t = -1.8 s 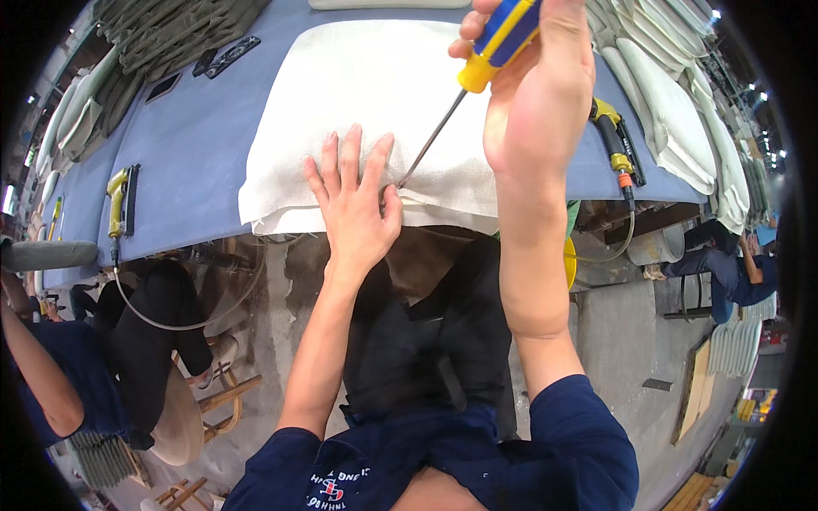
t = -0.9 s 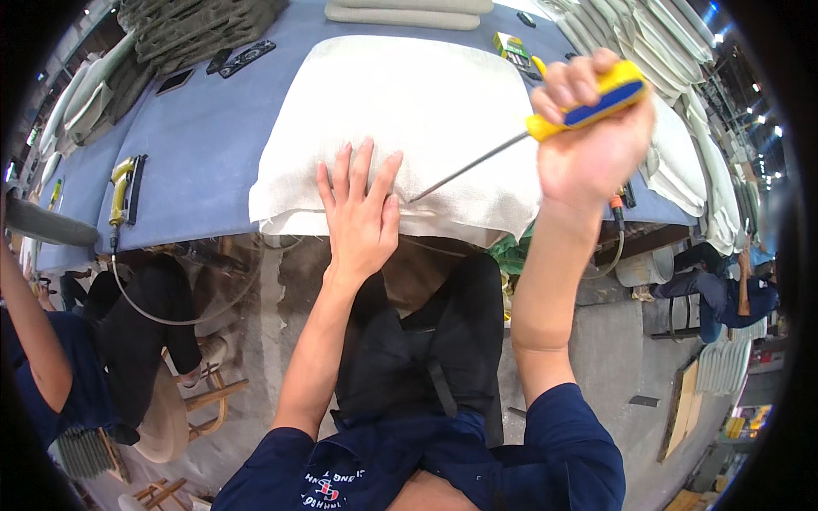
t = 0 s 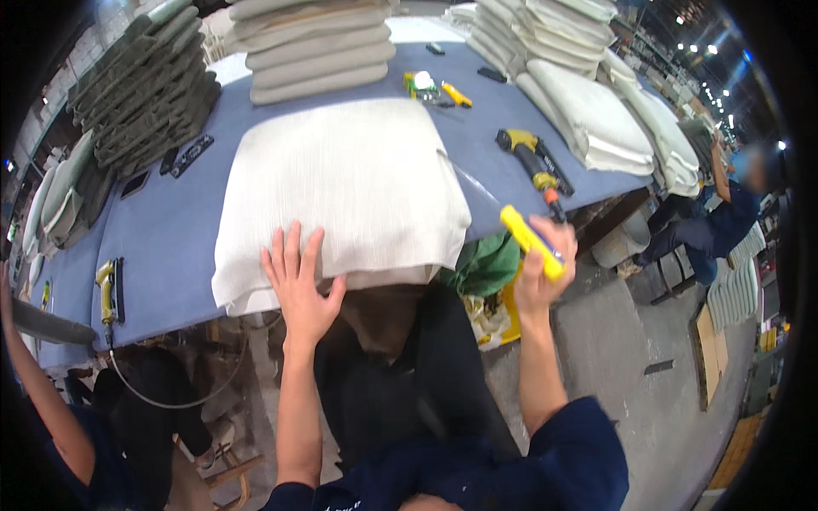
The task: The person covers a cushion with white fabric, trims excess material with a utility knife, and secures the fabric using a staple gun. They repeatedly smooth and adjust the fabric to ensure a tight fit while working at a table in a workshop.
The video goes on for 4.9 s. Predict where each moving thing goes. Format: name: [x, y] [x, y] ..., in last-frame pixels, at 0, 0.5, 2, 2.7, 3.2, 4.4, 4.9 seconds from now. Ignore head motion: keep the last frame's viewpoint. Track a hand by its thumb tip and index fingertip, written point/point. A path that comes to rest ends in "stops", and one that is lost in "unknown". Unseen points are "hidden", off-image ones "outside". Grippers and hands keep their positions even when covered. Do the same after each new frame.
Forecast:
cushion covered in white fabric: [340, 192] [340, 192] [342, 194] [296, 231] [310, 228] [299, 214] [308, 202]
yellow and blue screwdriver: [518, 226] [563, 287] [504, 148] stops
left hand: [337, 277]/[318, 232] [439, 366]/[453, 338] [218, 254]/[211, 247] [162, 314]/[163, 305] [294, 324]/[272, 291] [425, 250]/[428, 218] [434, 228]/[432, 186]
right hand: [527, 244]/[535, 222] [586, 300]/[580, 282] [499, 194]/[501, 194] [408, 257]/[420, 203] [406, 337]/[390, 336] [414, 297]/[415, 307] [436, 278]/[416, 274]

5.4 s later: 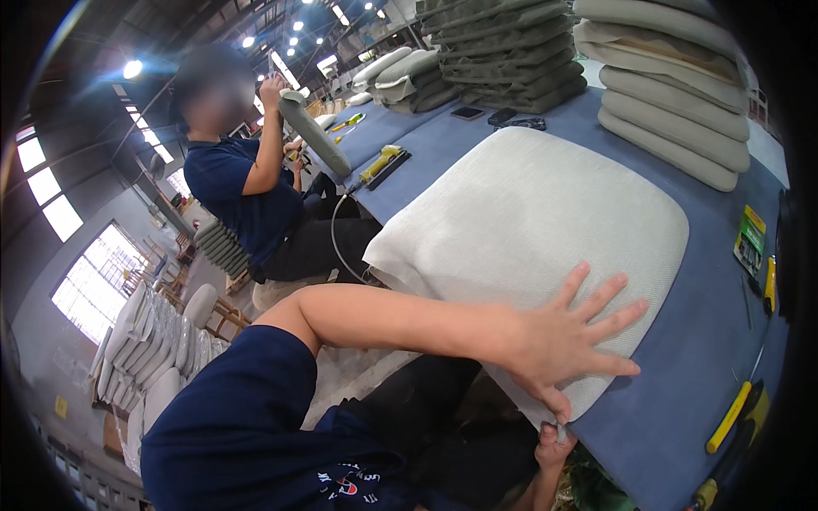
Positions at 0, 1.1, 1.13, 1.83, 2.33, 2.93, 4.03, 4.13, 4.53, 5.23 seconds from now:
cushion covered in white fabric: [537, 240] [566, 301] [570, 302] [578, 287] [561, 313] [584, 306] [544, 292] [538, 290] [521, 289] [547, 306]
left hand: [556, 418]/[628, 367] [489, 318]/[519, 291] [500, 324]/[529, 297] [510, 423]/[569, 393] [484, 356]/[511, 363] [577, 430]/[621, 379] [567, 425]/[623, 408] [574, 429]/[627, 410] [579, 425]/[629, 406] [565, 401]/[622, 406]
right hand: [542, 427]/[550, 411] [527, 457]/[514, 471] [528, 454]/[516, 466] [520, 435]/[536, 417] [532, 445]/[519, 462] [523, 439]/[530, 426] [687, 465]/[720, 454] unknown

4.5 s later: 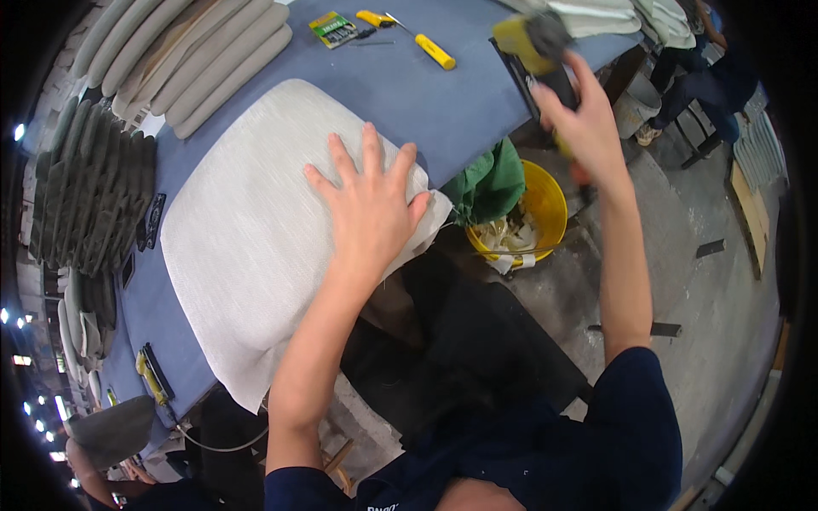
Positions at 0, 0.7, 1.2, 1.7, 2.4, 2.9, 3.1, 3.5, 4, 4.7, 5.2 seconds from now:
cushion covered in white fabric: [284, 233] [308, 206] [304, 216] [302, 216] [292, 223] [289, 240] [275, 243] [269, 247] [255, 246] [263, 233] [270, 224]
yellow and black pneumatic staple gun: [547, 70] [464, 257] [453, 246] [460, 248] [460, 240] [517, 55] [509, 41] stops
left hand: [419, 193]/[409, 145] [394, 207]/[407, 151] [395, 203]/[408, 155] [396, 202]/[409, 158] [403, 201]/[409, 153] [415, 178]/[405, 148] [413, 183]/[401, 145] [367, 255]/[351, 202] [255, 357]/[235, 324] [258, 350]/[222, 321] [313, 302]/[298, 258]
right hand: [531, 96]/[539, 66] [443, 274]/[451, 240] [440, 264]/[446, 238] [442, 260]/[446, 230] [446, 250]/[451, 224] [507, 69]/[516, 44] [435, 54]/[451, 31] [431, 72]/[438, 51] [379, 301]/[368, 291] [407, 209]/[380, 228] [408, 234]/[414, 258]

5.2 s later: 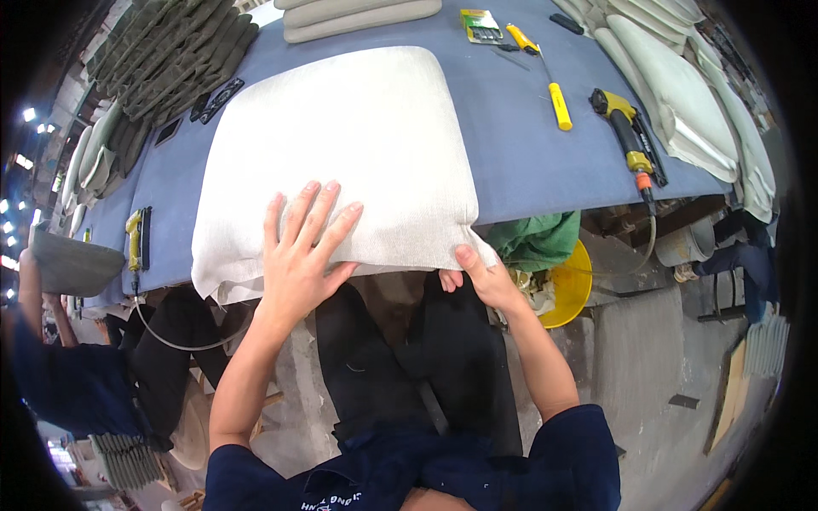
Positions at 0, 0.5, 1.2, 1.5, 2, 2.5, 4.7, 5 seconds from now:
cushion covered in white fabric: [339, 164] [351, 163] [346, 153] [339, 164] [346, 159] [348, 160] [336, 180] [336, 190]
left hand: [336, 256]/[349, 210] [366, 247]/[356, 205] [478, 203]/[494, 158] [462, 169]/[478, 136] [437, 137]/[453, 112] [489, 224]/[483, 176] [537, 222]/[542, 174] [533, 220]/[537, 177]
right hand: [459, 244]/[450, 267] [464, 248]/[465, 277] [462, 262]/[458, 276] [463, 261]/[468, 282] [459, 258]/[461, 274] [457, 269]/[447, 273] unknown

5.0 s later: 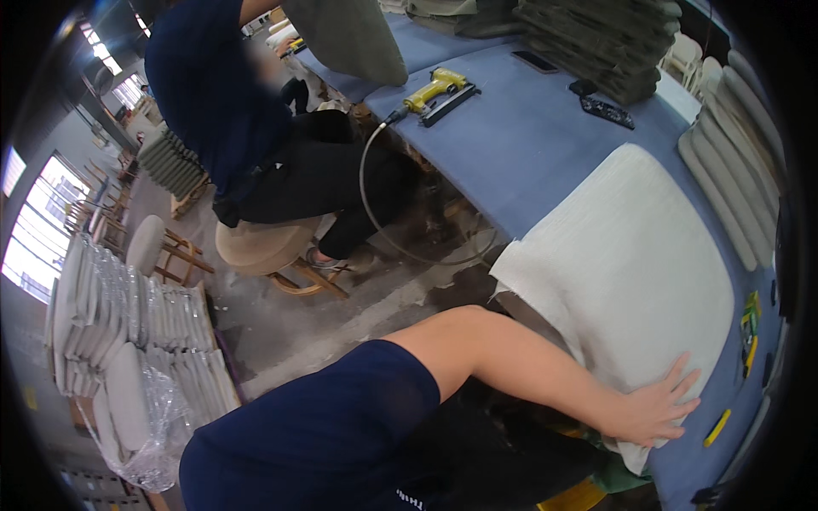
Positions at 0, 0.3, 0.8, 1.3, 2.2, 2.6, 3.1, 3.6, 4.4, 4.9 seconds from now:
cushion covered in white fabric: [629, 294] [633, 315] [633, 296] [631, 302] [620, 278] [618, 280] [613, 296] [613, 296] [613, 296] [622, 297]
yellow and black pneumatic staple gun: hidden outside [617, 473] [610, 468] [558, 431] [561, 428] [558, 429] [567, 424] [560, 423] [555, 423]
left hand: [655, 450]/[682, 433] [628, 452]/[666, 441] [630, 397]/[676, 410] [626, 402]/[669, 418] [658, 422]/[676, 413] [660, 422]/[679, 408] [490, 396]/[507, 373] [536, 424]/[556, 413] [476, 499]/[492, 500] [565, 239]/[577, 216]

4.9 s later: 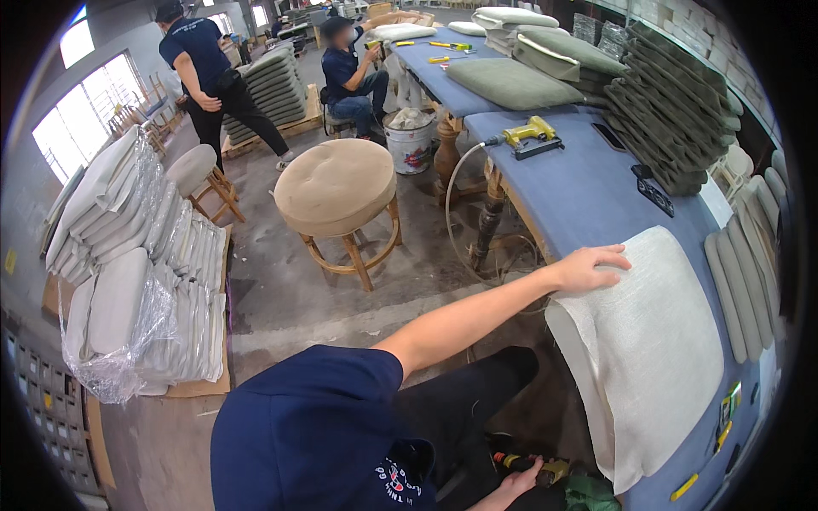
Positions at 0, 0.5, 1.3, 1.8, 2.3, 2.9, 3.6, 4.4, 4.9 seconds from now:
cushion covered in white fabric: [645, 351] [649, 349] [650, 342] [650, 363] [661, 372] [663, 378] [661, 375] [660, 376] [662, 382]
yellow and black pneumatic staple gun: [537, 469] [534, 469] [532, 470] [526, 466] [548, 472] [559, 499] [592, 487] [588, 480] [583, 496]
left hand: [616, 283]/[629, 270] [615, 281]/[625, 273] [612, 281]/[624, 273] [605, 301]/[620, 295] [701, 399]/[714, 393] [652, 445]/[671, 450] [635, 442]/[662, 460] [635, 440]/[663, 462] [661, 439]/[678, 435]
right hand: [541, 458]/[548, 456] [543, 458]/[532, 458] [536, 460]/[545, 459] [531, 457]/[535, 457] [551, 461]/[558, 453] [567, 474]/[578, 477] [593, 473]/[601, 476] [585, 469]/[596, 473] [579, 477]/[595, 482]

